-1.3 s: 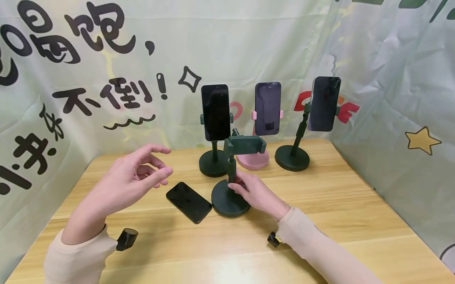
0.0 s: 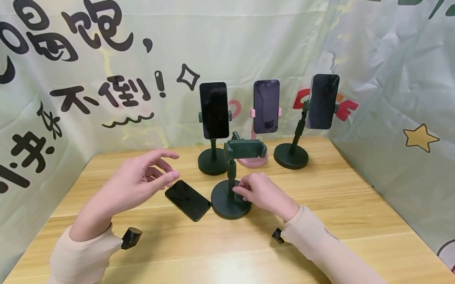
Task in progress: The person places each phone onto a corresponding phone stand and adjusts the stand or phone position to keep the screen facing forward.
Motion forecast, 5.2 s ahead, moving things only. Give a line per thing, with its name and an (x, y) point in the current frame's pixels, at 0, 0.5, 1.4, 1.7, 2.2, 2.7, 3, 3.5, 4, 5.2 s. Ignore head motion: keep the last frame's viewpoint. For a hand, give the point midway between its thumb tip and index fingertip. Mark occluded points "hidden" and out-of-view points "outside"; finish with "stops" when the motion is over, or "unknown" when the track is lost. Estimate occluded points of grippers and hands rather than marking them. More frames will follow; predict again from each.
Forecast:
black smartphone: (188, 200) (188, 200) (188, 200) (188, 200) (186, 199) (183, 199) (181, 205) (182, 215) (184, 206) (220, 165)
left hand: (183, 169) (191, 173) (177, 182) (175, 186) (172, 190) (167, 189) (165, 192) (165, 194) (159, 188) (168, 189)
right hand: (240, 194) (219, 208) (192, 194) (189, 190) (185, 196) (183, 198) (180, 201) (178, 208) (178, 200) (178, 167)

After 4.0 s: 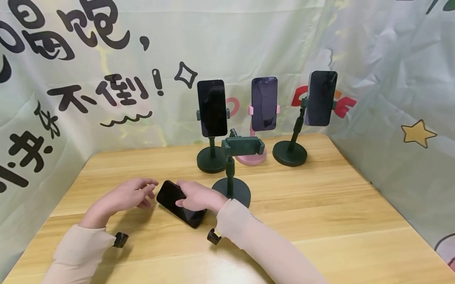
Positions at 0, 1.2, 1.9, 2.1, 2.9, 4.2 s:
black smartphone: (181, 204) (180, 169) (235, 131) (252, 117) (277, 101) (275, 108)
left hand: (158, 186) (167, 188) (186, 185) (193, 179) (225, 156) (232, 150)
right hand: (177, 198) (175, 166) (229, 124) (248, 112) (275, 98) (269, 109)

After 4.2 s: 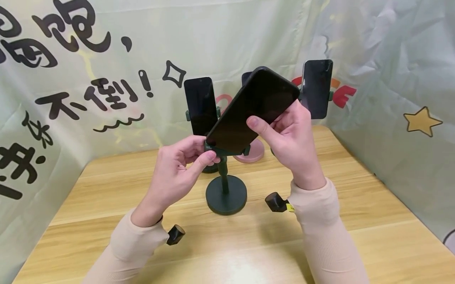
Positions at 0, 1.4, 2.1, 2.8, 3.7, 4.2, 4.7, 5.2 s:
dark green phone stand: (223, 171) (222, 170) (222, 170) (223, 179) stops
black smartphone: (250, 111) (237, 121) (234, 127) (229, 144) (227, 143) (221, 138) stops
left hand: (220, 153) (218, 153) (216, 153) (217, 153) (214, 149) (210, 145) (210, 145) (203, 147)
right hand: (253, 109) (239, 121) (253, 105) (246, 126) (230, 164) stops

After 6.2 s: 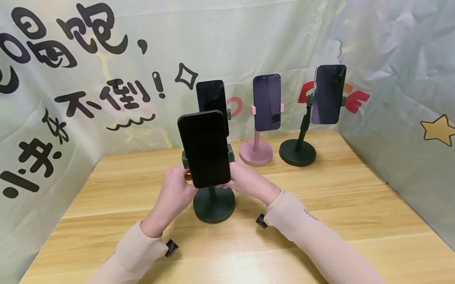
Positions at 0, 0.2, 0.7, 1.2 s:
dark green phone stand: (212, 191) (207, 192) (167, 173) (140, 162)
black smartphone: (205, 149) (198, 150) (148, 135) (117, 124)
left hand: (208, 173) (200, 175) (156, 167) (133, 156)

